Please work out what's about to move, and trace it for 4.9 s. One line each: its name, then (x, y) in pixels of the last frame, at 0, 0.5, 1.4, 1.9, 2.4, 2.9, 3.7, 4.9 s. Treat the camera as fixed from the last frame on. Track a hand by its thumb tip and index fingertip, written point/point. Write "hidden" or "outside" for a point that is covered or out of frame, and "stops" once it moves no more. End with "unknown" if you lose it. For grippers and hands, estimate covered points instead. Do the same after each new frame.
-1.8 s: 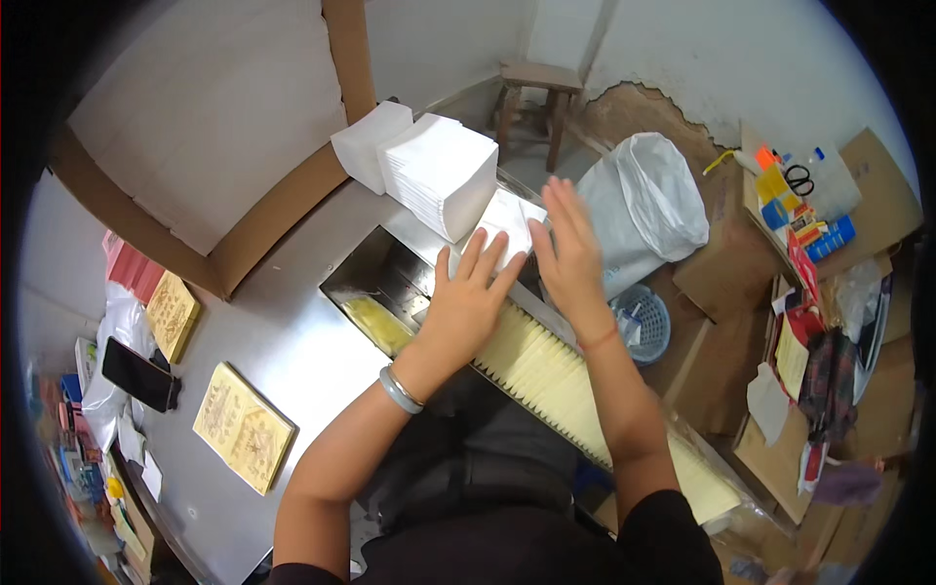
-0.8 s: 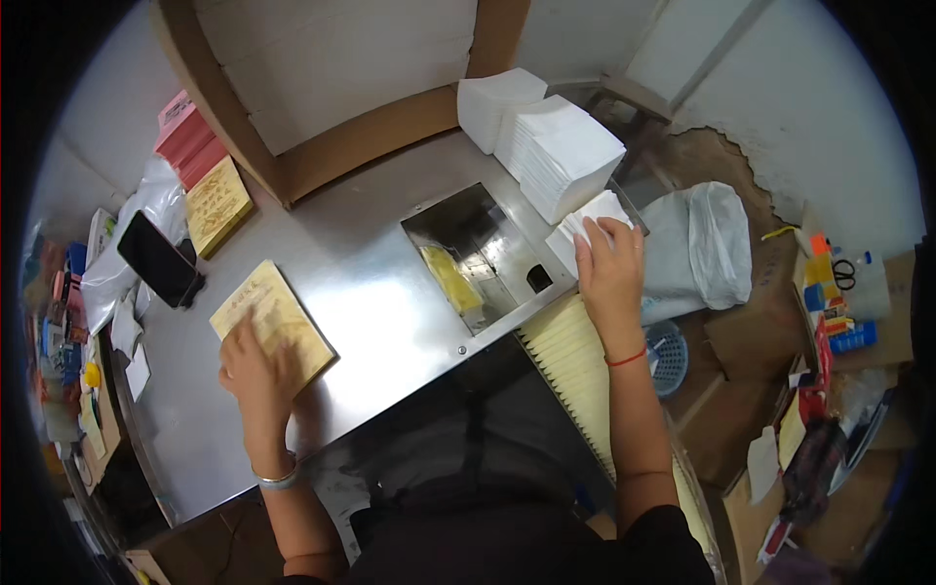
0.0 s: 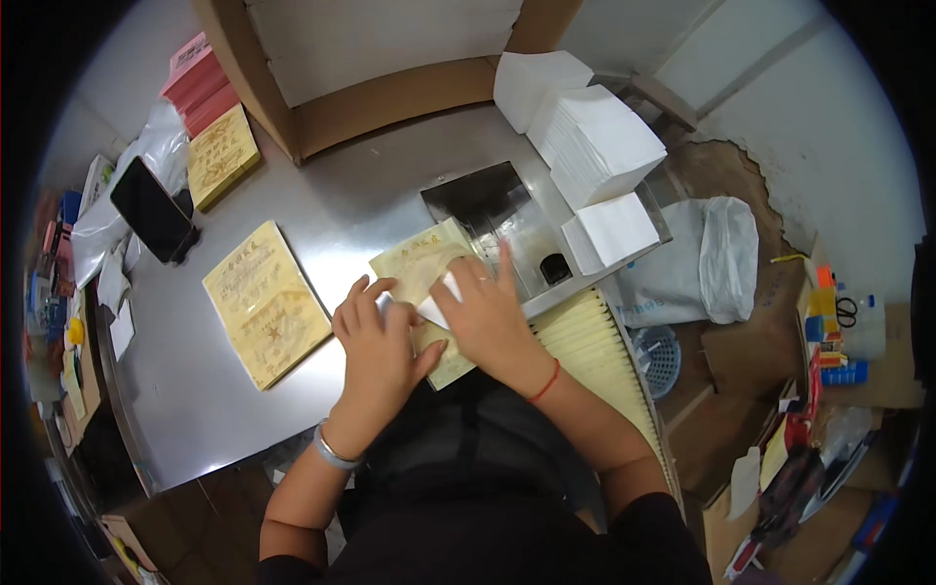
yellow printed tissue sleeve: (436, 297) (425, 292) (460, 238) (524, 239) hidden hidden hidden hidden
yellow printed tissue sleeve: (268, 304) (268, 304) (268, 304) (265, 294) (437, 294) (431, 301) (466, 255) (559, 307)
folded white tissue: hidden hidden (610, 228) (610, 218) (453, 353) (433, 289) hidden hidden
left hand: (424, 338)/(409, 321) (470, 317)/(453, 274) (494, 382)/(511, 342) (267, 324)/(248, 313) (413, 350)/(407, 307) (419, 354)/(420, 314) (471, 390)/(509, 326) (409, 360)/(409, 324)
right hand: (439, 320)/(432, 294) (595, 235)/(600, 224) (472, 260)/(470, 252) (587, 239)/(592, 224) (463, 354)/(443, 332) (585, 242)/(586, 223) (448, 286)/(447, 275) (556, 357)/(562, 354)

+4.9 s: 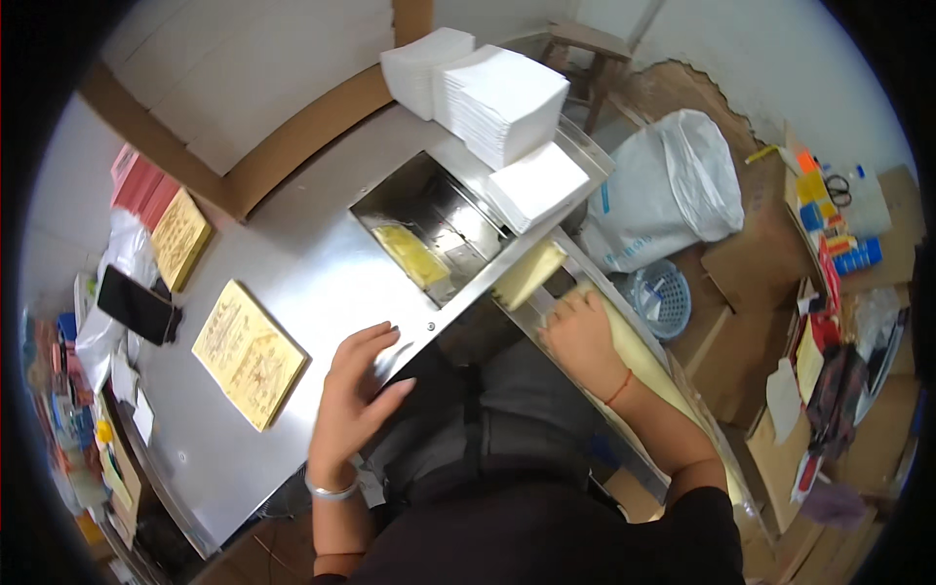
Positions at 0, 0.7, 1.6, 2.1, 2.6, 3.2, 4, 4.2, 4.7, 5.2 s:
yellow printed tissue sleeve: (249, 354) (381, 315) (387, 310) (402, 295) (418, 301) (461, 226) hidden hidden hidden hidden
yellow printed tissue sleeve: hidden (248, 358) (248, 358) (248, 358) (248, 358) (246, 347) (388, 304) (409, 307) (418, 308) (423, 229)
folded white tissue: (541, 181) (538, 175) (398, 314) hidden hidden hidden hidden hidden hidden hidden
folded white tissue: hidden hidden hidden hidden (524, 188) (525, 183) (393, 309) (397, 302) hidden hidden
left hand: (384, 369)/(373, 335) (384, 331)/(365, 324) (400, 356)/(396, 326) (416, 334)/(375, 300) (413, 346)/(416, 284) (280, 360)/(247, 336) (406, 353)/(386, 323) (413, 352)/(403, 326) (425, 354)/(402, 319) (449, 369)/(441, 334)
right hand: (542, 324)/(548, 320) (521, 207)/(518, 188) (433, 285)/(418, 271) (524, 208)/(516, 186) (425, 315)/(414, 301) (510, 212)/(512, 193) (415, 315)/(388, 305) (493, 231)/(483, 214) (527, 224)/(508, 194) (438, 239)/(441, 241)

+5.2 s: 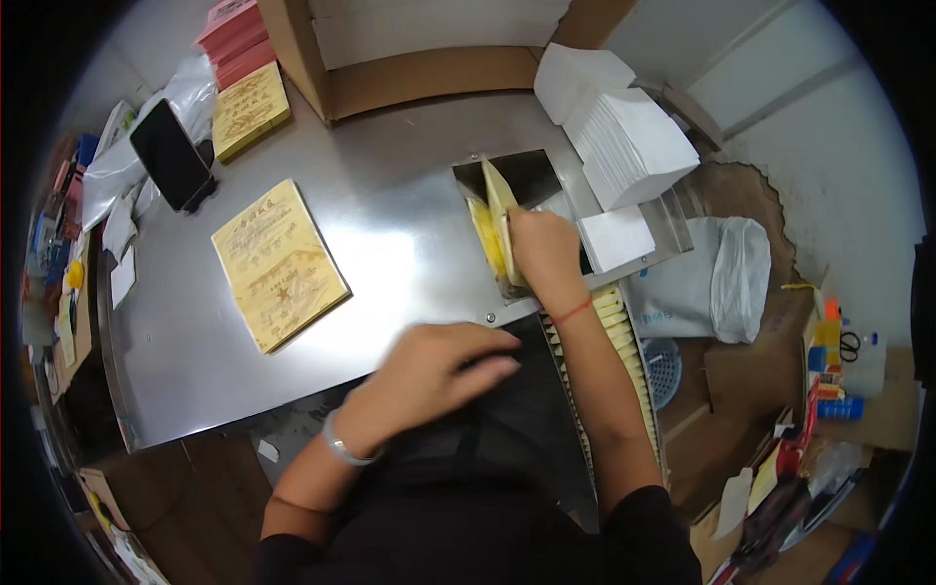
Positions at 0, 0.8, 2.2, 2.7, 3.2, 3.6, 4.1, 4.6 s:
yellow printed tissue sleeve: (502, 219) (555, 267) hidden hidden hidden hidden hidden hidden
yellow printed tissue sleeve: (279, 265) (471, 282) (485, 284) (483, 278) (476, 237) (559, 241) (559, 241) hidden
yellow printed tissue sleeve: hidden (285, 262) (285, 262) (285, 262) (285, 262) (286, 252) (290, 253) (469, 282)
folded white tissue: hidden (641, 128) (643, 143) (476, 243) hidden hidden hidden hidden
stack of white tissues: (642, 155) (642, 155) (642, 155) (642, 155) (642, 155) (642, 155) (633, 166) (622, 190)
left hand: (494, 363)/(501, 327) (463, 316)/(461, 295) (459, 301)/(450, 265) (469, 323)/(463, 267) (495, 336)/(529, 286) (320, 318)/(301, 262) (300, 286)/(274, 261) (473, 324)/(468, 292)
right hand: (513, 235)/(514, 238) (612, 260)/(610, 226) (644, 152)/(642, 135) (504, 258)/(471, 221) (485, 253)/(485, 254) (596, 249)/(606, 230) (629, 154)/(644, 142) (644, 189)/(646, 167)

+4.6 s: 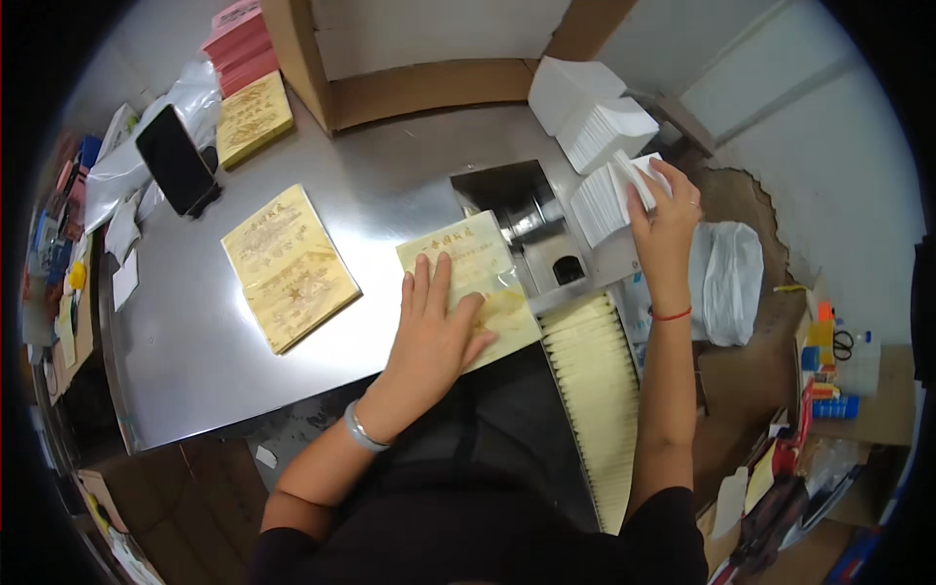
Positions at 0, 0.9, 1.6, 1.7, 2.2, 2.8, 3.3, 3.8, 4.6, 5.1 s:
yellow printed tissue sleeve: (468, 290) (438, 275) (465, 291) (471, 249) (544, 243) hidden hidden hidden hidden hidden
yellow printed tissue sleeve: (290, 268) (290, 268) (290, 268) (290, 268) (291, 262) (459, 281) (458, 290) (468, 286) (544, 240) hidden
yellow printed tissue sleeve: hidden hidden hidden hidden hidden (288, 271) (288, 271) (288, 271) (375, 255) (451, 284)
folded white tissue: hidden (638, 185) (481, 275) hidden hidden hidden hidden hidden hidden hidden
folded white tissue: hidden hidden (637, 190) (637, 190) (633, 192) (458, 338) (462, 277) hidden hidden hidden
folded white tissue: hidden hidden hidden hidden hidden (630, 206) (624, 207) (464, 316) hidden hidden
folded white tissue: hidden hidden hidden hidden hidden hidden hidden (622, 212) (624, 206) (463, 283)
stack of white tissues: (614, 202) (612, 225) stops
left hand: (472, 330)/(467, 299) (461, 301)/(448, 258) (456, 329)/(488, 277) (496, 350)/(532, 303) (309, 295)/(286, 261) (433, 327)/(432, 292) (448, 321)/(446, 278) (440, 325)/(448, 275) (378, 287)/(361, 276) (433, 332)/(424, 293)
right hand: (636, 200)/(637, 178) (615, 197)/(627, 182) (471, 295)/(462, 276) (479, 255)/(476, 244) (614, 197)/(620, 189) (484, 334)/(465, 308) (599, 221)/(603, 203) (516, 308)/(500, 285) (605, 217)/(609, 202) (465, 306)/(454, 284)

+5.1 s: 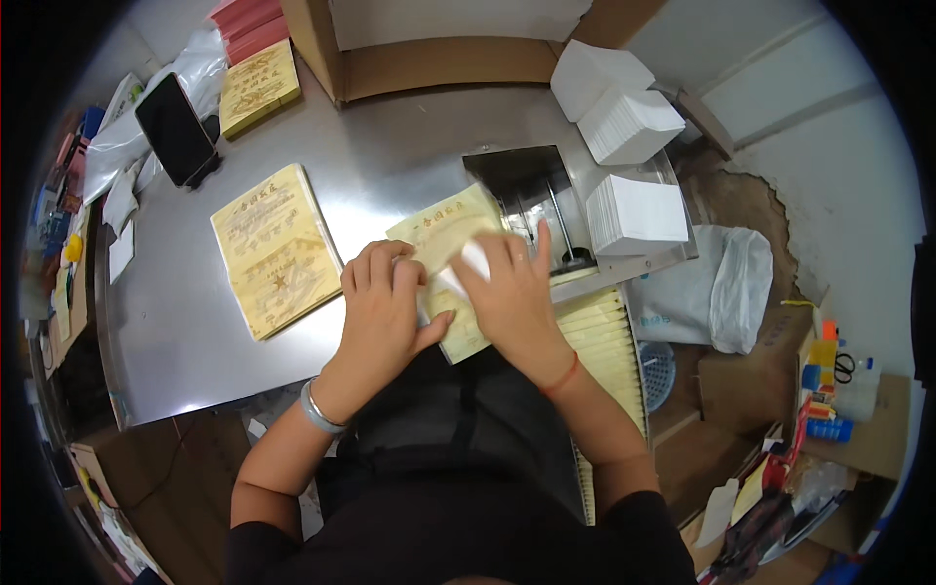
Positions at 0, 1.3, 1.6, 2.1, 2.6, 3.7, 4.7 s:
yellow printed tissue sleeve: (453, 269) (503, 226) (548, 235) (548, 235) hidden hidden hidden
yellow printed tissue sleeve: (276, 250) (276, 250) (304, 237) (463, 277) (439, 266) (544, 234) hidden
yellow printed tissue sleeve: hidden hidden hidden (273, 257) (273, 257) (293, 237) (440, 259)
folded white tissue: hidden (641, 217) (640, 208) (447, 313) hidden hidden hidden
folded white tissue: hidden hidden hidden (646, 226) (633, 212) hidden hidden
left hand: (431, 317)/(424, 276) (374, 284)/(353, 258) (303, 250)/(286, 246) (421, 306)/(418, 272) (488, 297)/(460, 242) (296, 248)/(279, 242) (483, 278)/(461, 234)
right hand: (466, 293)/(456, 269) (527, 221)/(535, 210) (612, 216)/(620, 201) (461, 324)/(443, 299) (611, 225)/(615, 208) (604, 222)/(615, 209) (604, 234)/(612, 219)

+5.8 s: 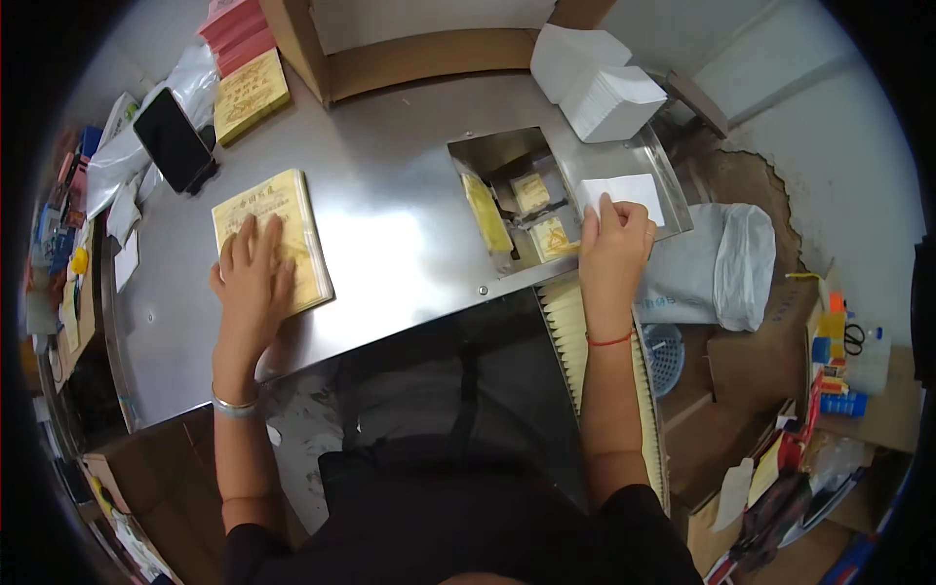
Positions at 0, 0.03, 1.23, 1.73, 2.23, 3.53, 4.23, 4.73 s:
yellow printed tissue sleeve: (271, 246) (272, 249) (446, 253) (433, 247) (476, 259) hidden hidden hidden
yellow printed tissue sleeve: hidden hidden (266, 256) (266, 256) (266, 256) (463, 262) (459, 263) (476, 270)
folded white tissue: (623, 200) (622, 204) (455, 248) hidden hidden hidden hidden hidden
folded white tissue: hidden hidden (619, 208) (618, 205) (472, 274) hidden hidden hidden
folded white tissue: hidden hidden hidden hidden (619, 210) (610, 214) (455, 242) hidden
folded white tissue: hidden hidden hidden hidden hidden hidden (622, 216) (598, 224)
left hand: (276, 263)/(262, 222) (278, 259)/(264, 221) (436, 293)/(409, 220) (464, 260)/(443, 211) (442, 290)/(473, 236) (466, 299)/(460, 268) (448, 313)/(458, 277) (456, 312)/(462, 268)
right hand: (601, 216)/(606, 205) (598, 216)/(604, 204) (458, 255)/(446, 241) (594, 218)/(598, 204) (487, 280)/(475, 261) (617, 217)/(618, 199) (595, 221)/(600, 203) (581, 258)/(573, 223)

